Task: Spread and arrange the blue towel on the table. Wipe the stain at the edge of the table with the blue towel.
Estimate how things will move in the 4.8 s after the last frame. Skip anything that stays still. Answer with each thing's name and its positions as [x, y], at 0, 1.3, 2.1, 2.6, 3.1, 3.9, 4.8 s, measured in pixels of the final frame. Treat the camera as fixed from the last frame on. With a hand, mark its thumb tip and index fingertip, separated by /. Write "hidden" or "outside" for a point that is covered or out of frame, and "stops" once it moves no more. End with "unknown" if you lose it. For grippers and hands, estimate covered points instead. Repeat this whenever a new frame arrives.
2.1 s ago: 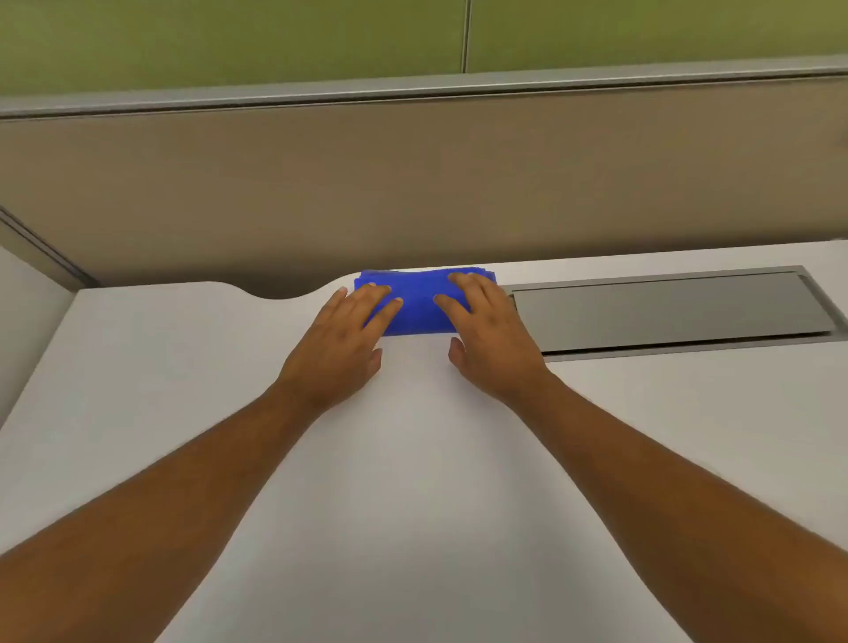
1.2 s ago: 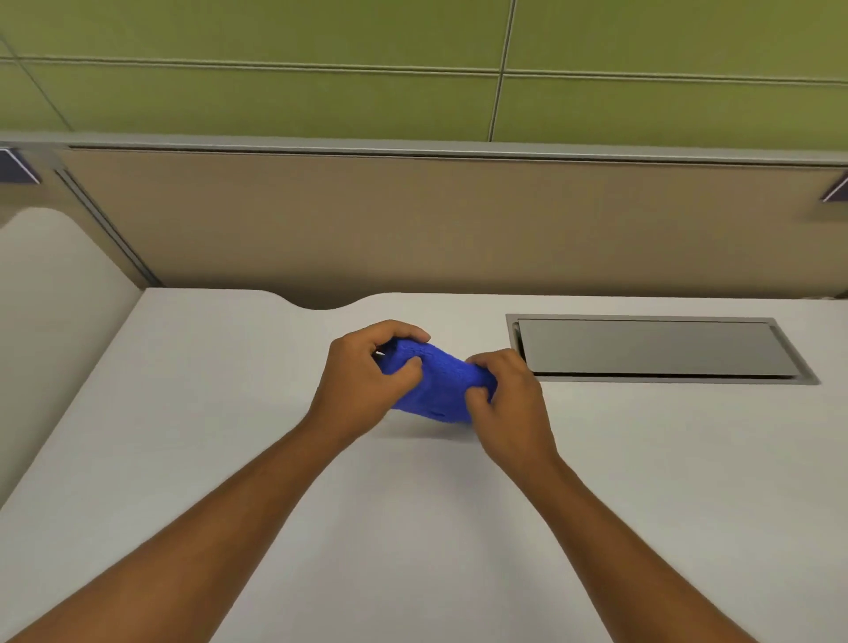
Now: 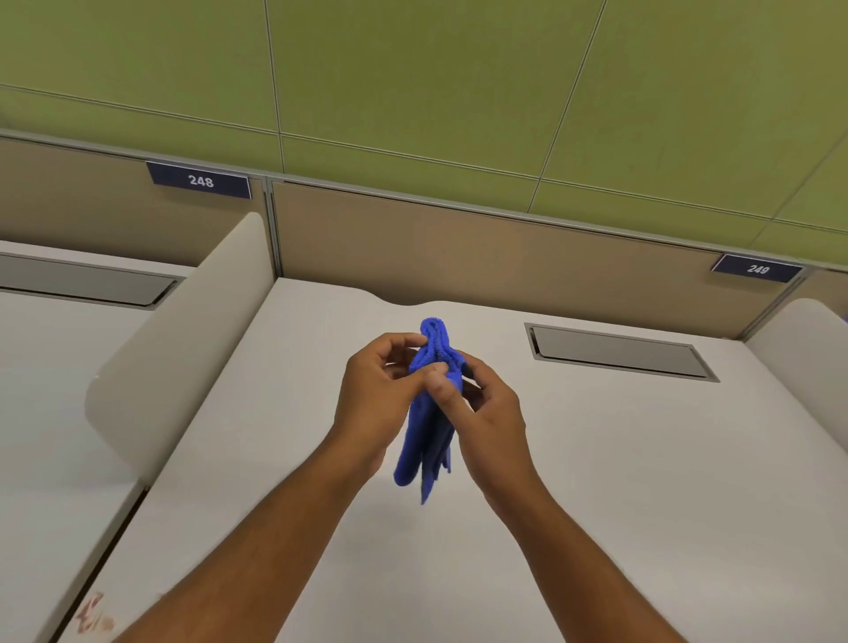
blue towel: [431, 404] [423, 435] [399, 436] [367, 428] [404, 373] [353, 477] [265, 606]
left hand: [444, 366]/[429, 341] [444, 381]/[447, 364] [416, 371]/[425, 342] [382, 332]/[393, 314] [326, 322]/[331, 307] [267, 517]/[264, 510] outside
right hand: [438, 371]/[439, 353] [472, 383]/[449, 388] [470, 392]/[439, 360] [423, 428]/[430, 416] [471, 363]/[486, 339] [392, 408]/[390, 405] outside/[203, 585]

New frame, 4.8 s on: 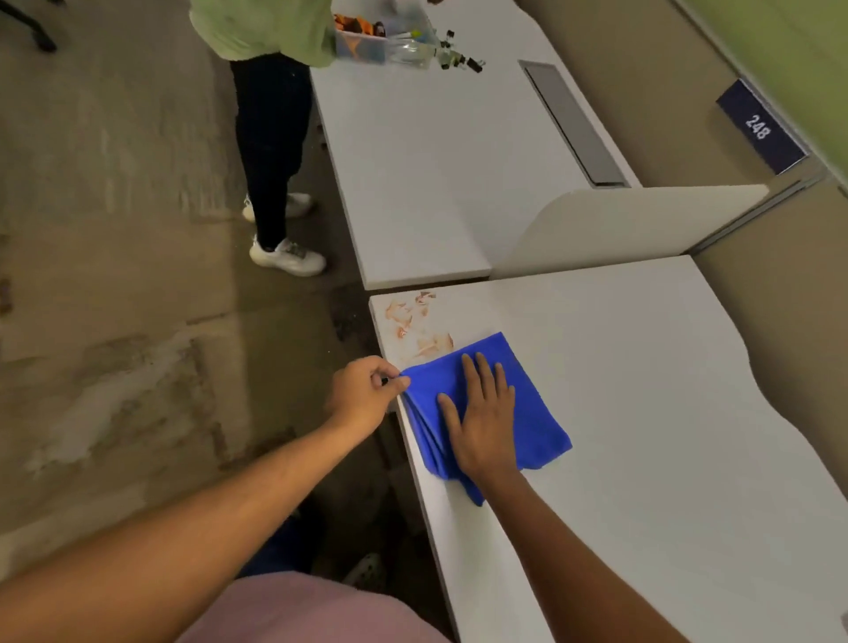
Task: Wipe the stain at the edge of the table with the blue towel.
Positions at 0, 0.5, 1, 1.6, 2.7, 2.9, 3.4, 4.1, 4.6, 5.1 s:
blue towel: [485, 411] [476, 369] [495, 389] [467, 368] [478, 376] [444, 361] [449, 412] [508, 321] [476, 346] [483, 392]
left hand: [405, 377]/[399, 379] [376, 393]/[360, 384] [427, 422]/[388, 399] [463, 448]/[392, 417] [452, 480]/[395, 448] [449, 473]/[389, 445] [465, 479]/[399, 439] [474, 487]/[399, 442] [493, 504]/[399, 452] [507, 538]/[406, 479]
right hand: [442, 391]/[469, 357] [433, 346]/[461, 312] [459, 389]/[451, 355] [426, 376]/[419, 338] [434, 363]/[450, 324] [398, 358]/[400, 316] [412, 419]/[408, 374] [476, 312]/[485, 285] [446, 349]/[444, 315] [454, 396]/[452, 357]

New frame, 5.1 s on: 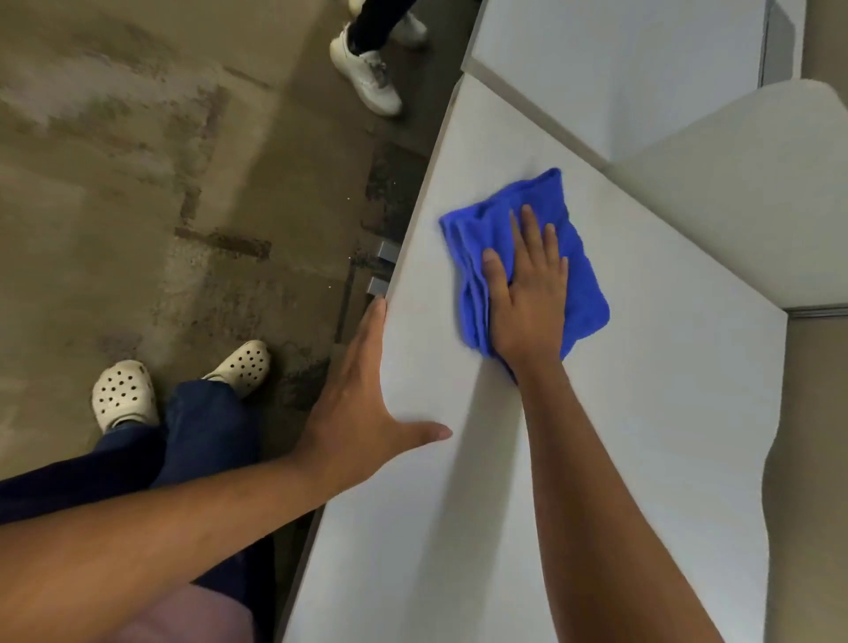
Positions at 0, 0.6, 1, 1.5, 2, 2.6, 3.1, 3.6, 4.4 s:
blue towel: [525, 272] [479, 236] [479, 178] [531, 179] [577, 208] [577, 216] [519, 278] [480, 217] [480, 128]
left hand: [457, 432]/[381, 295] [444, 427]/[373, 295] [459, 410]/[380, 282] [470, 359]/[383, 238] [468, 367]/[396, 240] [465, 366]/[397, 242] [460, 372]/[396, 248] [464, 369]/[395, 244] [458, 359]/[382, 247]
right hand: [493, 251]/[516, 211] [428, 217]/[455, 170] [443, 150]/[469, 112] [493, 134]/[533, 109] [552, 174]/[582, 157] [544, 171]/[583, 159] [489, 293]/[489, 238] [439, 223]/[458, 170] [447, 111]/[433, 100]

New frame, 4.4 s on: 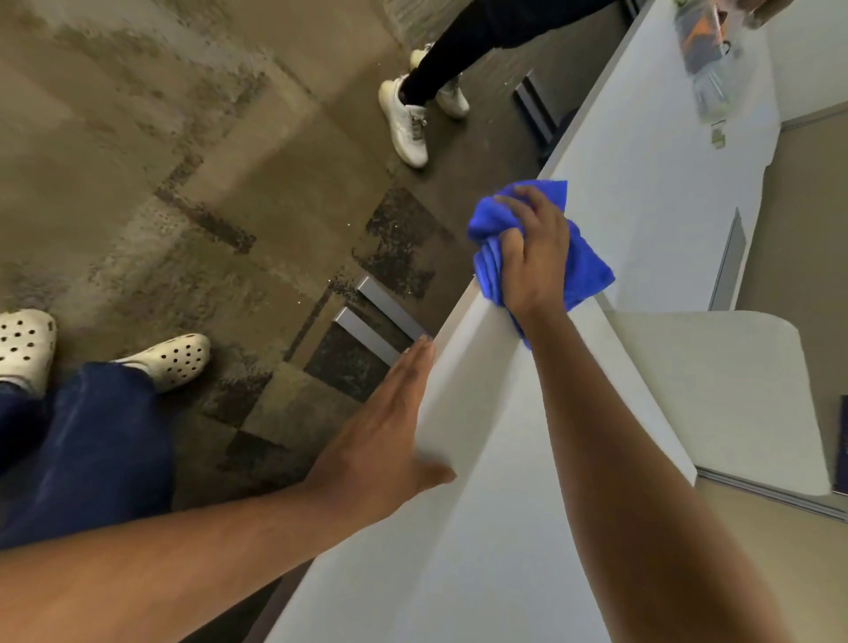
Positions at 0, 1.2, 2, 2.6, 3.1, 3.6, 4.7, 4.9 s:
blue towel: [537, 252] [522, 229] [536, 251] [538, 266] [522, 274] [500, 309] [505, 256] [479, 301]
left hand: [464, 467]/[427, 335] [448, 456]/[418, 358] [448, 461]/[423, 357] [449, 459]/[424, 359] [446, 457]/[418, 359] stops
right hand: [517, 228]/[501, 208] [500, 209]/[505, 232] [534, 222]/[533, 214] [497, 233]/[536, 202] [479, 267]/[465, 249] [471, 270]/[474, 253] [480, 246]/[494, 256] [455, 319]/[460, 299]

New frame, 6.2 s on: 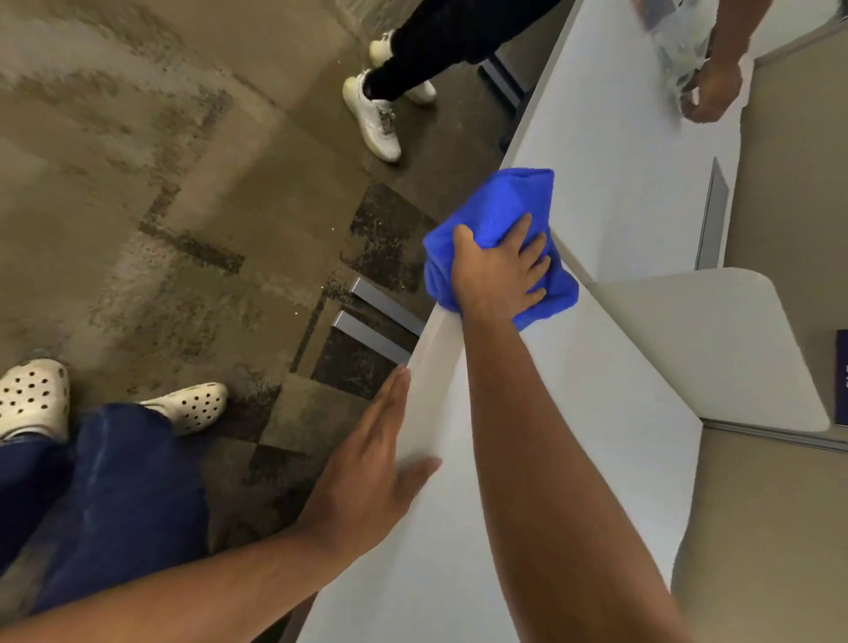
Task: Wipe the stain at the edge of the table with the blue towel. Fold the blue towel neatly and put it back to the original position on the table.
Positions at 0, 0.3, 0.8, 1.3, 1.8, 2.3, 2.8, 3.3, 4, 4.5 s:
blue towel: [501, 249] [483, 277] [476, 352] [482, 355] [494, 336] [730, 342] [554, 384] [596, 379] [571, 376] [585, 413]
left hand: [443, 444]/[398, 360] [439, 453]/[402, 369] [379, 428]/[325, 435] [525, 284]/[528, 245] [568, 260]/[563, 263] [768, 271]/[781, 272] [515, 294]/[527, 310] [598, 309]/[606, 312] [591, 328]/[608, 338] [602, 364]/[611, 389]
right hand: [465, 230]/[526, 222] [448, 276]/[501, 246] [437, 327]/[496, 304] [520, 345]/[527, 323] [546, 371]/[548, 370] [738, 426]/[747, 418] [485, 461]/[502, 452] [560, 474]/[577, 469] [517, 413]/[559, 398] [582, 462]/[586, 428]

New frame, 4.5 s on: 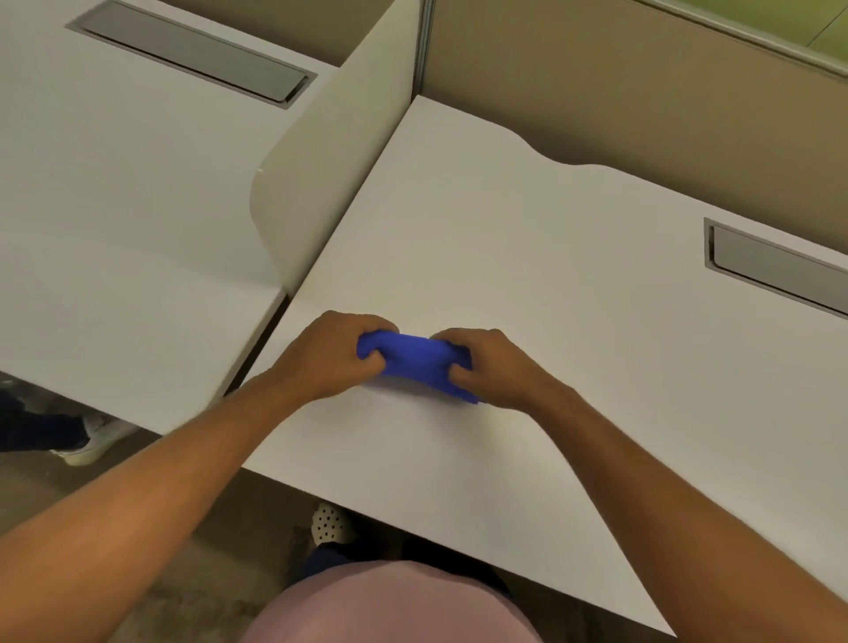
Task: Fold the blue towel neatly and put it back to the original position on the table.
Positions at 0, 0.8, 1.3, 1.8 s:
blue towel: [417, 363] [661, 296] [681, 175] [657, 196]
left hand: [372, 352]/[394, 333] [625, 282]/[642, 275] [627, 176]/[652, 169] [607, 202]/[635, 189]
right hand: [459, 368]/[430, 351] [690, 299]/[682, 293] [721, 215]/[695, 185] [679, 224]/[671, 196]

